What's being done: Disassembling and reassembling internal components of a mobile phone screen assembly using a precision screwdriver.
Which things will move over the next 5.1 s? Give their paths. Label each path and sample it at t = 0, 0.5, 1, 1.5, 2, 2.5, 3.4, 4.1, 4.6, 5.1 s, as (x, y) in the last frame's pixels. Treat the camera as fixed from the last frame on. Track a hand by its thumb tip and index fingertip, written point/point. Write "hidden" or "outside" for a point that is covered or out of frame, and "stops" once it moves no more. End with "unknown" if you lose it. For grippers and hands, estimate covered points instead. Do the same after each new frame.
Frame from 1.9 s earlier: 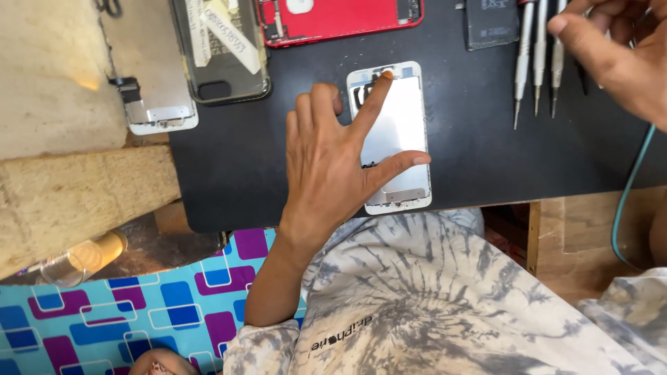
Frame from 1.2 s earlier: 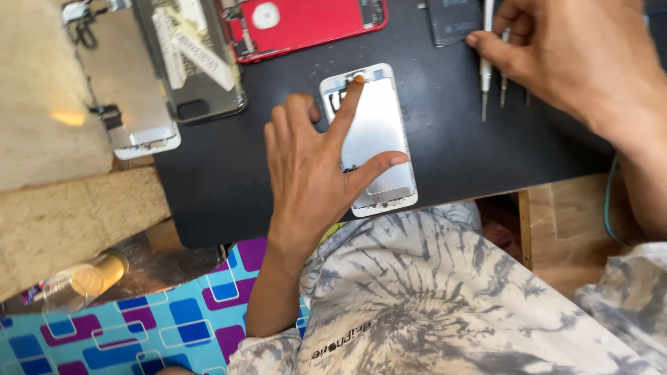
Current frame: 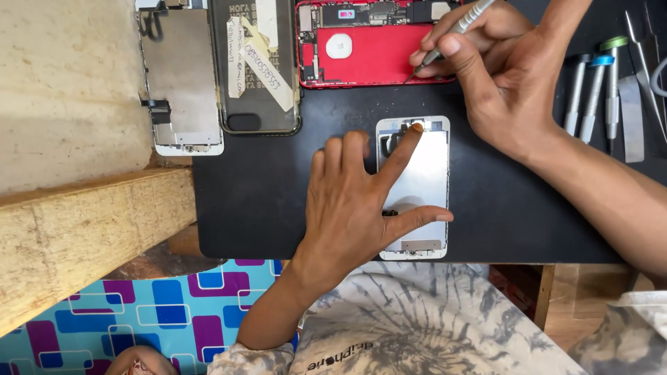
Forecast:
silver precision screwdriver with red cap: (471, 16) (451, 26) (453, 34) (439, 48) (435, 57) (476, 88) (499, 95) (489, 96) (484, 97) (481, 106)
right hand: (448, 37)/outside (440, 43)/outside (440, 46)/outside (435, 55)/(491, 13) (434, 52)/(467, 21) (456, 73)/(567, 21) (462, 81)/(549, 36) (458, 81)/(577, 34) (458, 83)/(571, 40) (456, 87)/(568, 49)

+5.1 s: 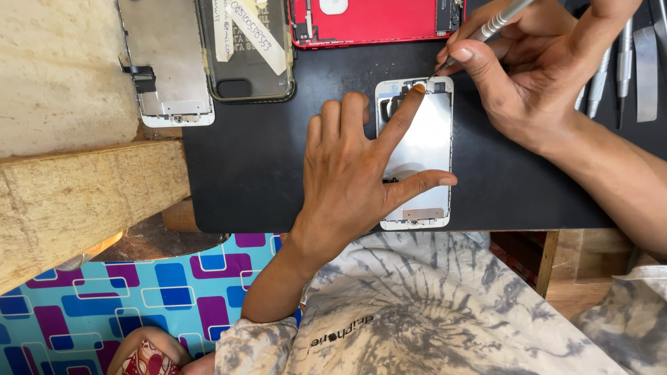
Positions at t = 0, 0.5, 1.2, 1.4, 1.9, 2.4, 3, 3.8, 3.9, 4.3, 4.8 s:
silver precision screwdriver with red cap: (492, 26) (486, 42) (474, 57) (476, 47) (474, 49) (473, 49) (477, 43) (466, 62) (478, 45) (463, 4) (460, 6)
right hand: (460, 39)/outside (444, 65)/outside (444, 68)/(537, 20) (448, 56)/(535, 7) (447, 60)/(530, 12) (443, 63)/(530, 14) (443, 50)/(529, 6) (440, 65)/(518, 25) (451, 48)/outside (450, 15)/outside (448, 14)/outside

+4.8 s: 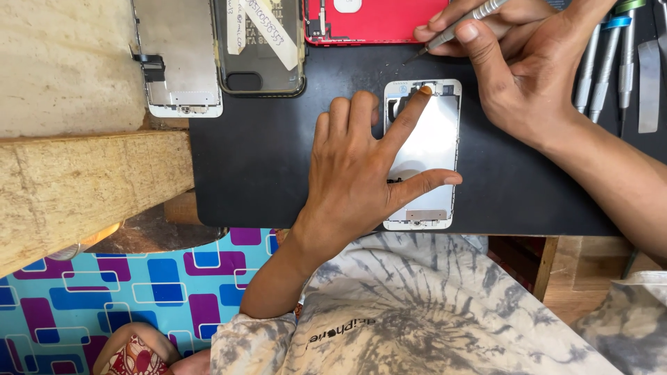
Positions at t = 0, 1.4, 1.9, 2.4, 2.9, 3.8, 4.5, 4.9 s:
silver precision screwdriver with red cap: (483, 10) (500, 40) (486, 59) (488, 60) (490, 59) (529, 63) (515, 79) (508, 85)
left hand: (460, 176)/(425, 89) (426, 129)/(423, 91) (420, 126)/(418, 97) (413, 122)/(420, 96) (413, 123)/(420, 96) (432, 132)/(428, 91) stops
right hand: (467, 19)/outside (473, 54)/outside (469, 70)/(599, 5) (469, 72)/(588, 6) (470, 75)/(592, 7) (492, 71)/(615, 31) (483, 84)/(597, 55) (473, 91)/(581, 63)

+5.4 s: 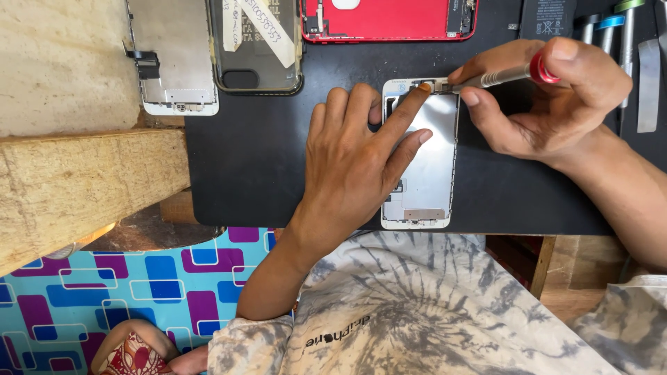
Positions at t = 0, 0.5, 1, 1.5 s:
right hand: (463, 89)/(559, 42) (459, 77)/(564, 38) (462, 73)/(562, 26) (460, 70)/(561, 24)

